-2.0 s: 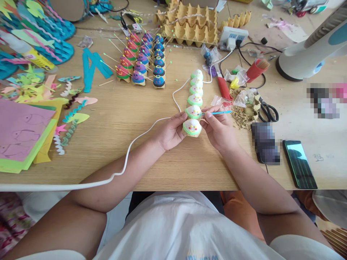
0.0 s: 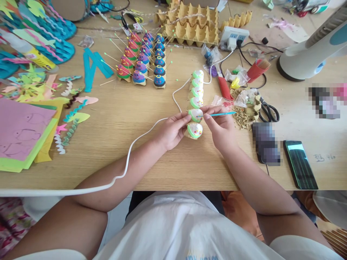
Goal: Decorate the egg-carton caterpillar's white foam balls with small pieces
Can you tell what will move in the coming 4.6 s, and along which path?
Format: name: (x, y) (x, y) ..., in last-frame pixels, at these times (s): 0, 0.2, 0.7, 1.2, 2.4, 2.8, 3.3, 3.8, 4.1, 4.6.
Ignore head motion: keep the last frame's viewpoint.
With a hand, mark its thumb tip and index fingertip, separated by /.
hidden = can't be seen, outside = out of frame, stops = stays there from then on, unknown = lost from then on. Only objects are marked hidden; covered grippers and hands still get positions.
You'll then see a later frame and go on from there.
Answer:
thin blue craft tool: (220, 115) (220, 115) (219, 115) (219, 115) (219, 114) (219, 115) (219, 114) (224, 110) stops
right hand: (204, 115)/(206, 115) (203, 115)/(206, 116) (203, 115)/(205, 116) (202, 116)/(205, 116) (203, 115)/(206, 116) (202, 115)/(205, 116) (203, 115)/(206, 116) (215, 106)/(217, 111) (220, 105)/(221, 109) (222, 104)/(221, 110)

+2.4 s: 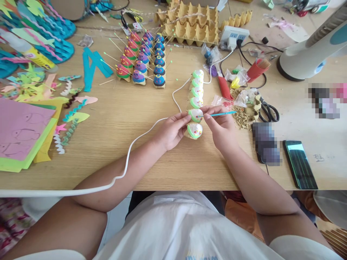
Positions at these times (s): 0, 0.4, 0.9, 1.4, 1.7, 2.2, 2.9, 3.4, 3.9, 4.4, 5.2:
white and green egg-carton caterpillar: (196, 105) (196, 104) (196, 105) (196, 104) (197, 104) (199, 108) (193, 111) (193, 116) (194, 119) stops
thin blue craft tool: (219, 114) (219, 114) (219, 114) (224, 110) (224, 109) (225, 110) (222, 116) (223, 110) (217, 113) stops
left hand: (195, 115)/(194, 115) (194, 115)/(194, 115) (194, 115)/(194, 115) (190, 115)/(192, 113) (191, 116)/(193, 114) (194, 116)/(196, 118) (185, 108)/(197, 108) (185, 111)/(192, 115) (185, 113)/(194, 115) (188, 114)/(196, 113) (187, 114)/(196, 112)
right hand: (203, 114)/(206, 115) (202, 115)/(205, 116) (203, 115)/(205, 116) (215, 106)/(217, 111) (220, 105)/(221, 109) (222, 104)/(221, 109) (220, 112)/(218, 116) (215, 106)/(218, 111) (207, 111)/(209, 115) (204, 115)/(207, 117) (202, 117)/(206, 117)

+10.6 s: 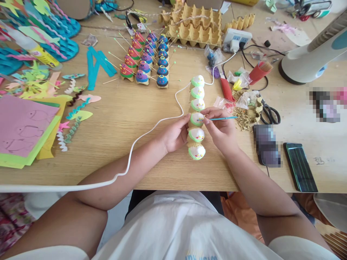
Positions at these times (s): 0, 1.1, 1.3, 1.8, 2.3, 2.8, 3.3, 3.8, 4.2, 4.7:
white and green egg-carton caterpillar: (197, 118) (196, 118) (197, 118) (197, 119) (195, 114) (194, 114) (200, 104) (200, 99) (200, 98) (197, 100)
thin blue craft tool: (220, 119) (219, 119) (219, 119) (228, 110) (226, 111) (226, 112) (231, 103) (223, 91) (222, 94) (217, 94)
left hand: (191, 115)/(199, 113) (191, 115)/(199, 114) (189, 115)/(198, 115) (190, 115)/(194, 116) (189, 112)/(192, 114) (188, 111)/(192, 112) (193, 101)/(200, 103) (193, 99)/(201, 97) (187, 93)/(191, 94) (192, 90)/(200, 91)
right hand: (203, 120)/(206, 120) (203, 120)/(206, 120) (203, 120)/(207, 120) (221, 107)/(223, 111) (218, 111)/(219, 113) (216, 110)/(219, 112) (224, 97)/(226, 101) (216, 86)/(218, 92) (215, 88)/(217, 94) (212, 90)/(214, 96)

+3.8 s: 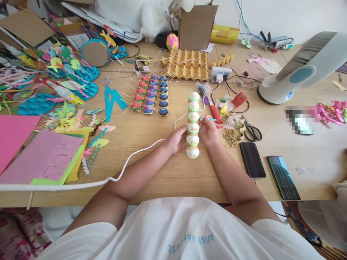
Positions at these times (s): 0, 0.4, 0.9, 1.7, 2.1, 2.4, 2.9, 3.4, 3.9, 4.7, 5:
thin blue craft tool: (210, 119) (210, 121) (206, 121) (206, 125) stops
left hand: (188, 125)/(194, 124) (183, 121)/(186, 122) (187, 118)/(192, 119) (186, 118)/(190, 117) (187, 118)/(190, 119) stops
right hand: (204, 116)/(207, 119) (204, 117)/(206, 121) (202, 118)/(204, 122) (195, 123)/(196, 124) stops

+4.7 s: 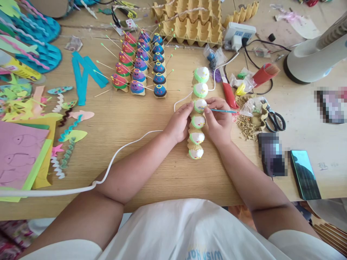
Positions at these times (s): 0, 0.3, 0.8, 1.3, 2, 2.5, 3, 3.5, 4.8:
white and green egg-carton caterpillar: (198, 113) (198, 113) (198, 114) (198, 114) (198, 114) (198, 114) (199, 114) (203, 122) (203, 122)
thin blue craft tool: (221, 110) (221, 110) (222, 109) (222, 110) (221, 110) (222, 110) (226, 108) (225, 105) (237, 105)
left hand: (194, 98)/(198, 102) (196, 98)/(198, 103) (196, 98)/(199, 102) (196, 98)/(199, 102) (197, 98)/(200, 104) (197, 97)/(200, 104) (196, 99)/(200, 103) (194, 105)/(191, 108) (189, 102)/(191, 101)
right hand: (204, 109)/(206, 109) (205, 109)/(206, 109) (206, 108)/(207, 108) (206, 108)/(207, 109) (205, 108)/(206, 108) (206, 108)/(207, 108) (214, 105)/(215, 106) (215, 101)/(217, 104) (222, 103)/(220, 105)

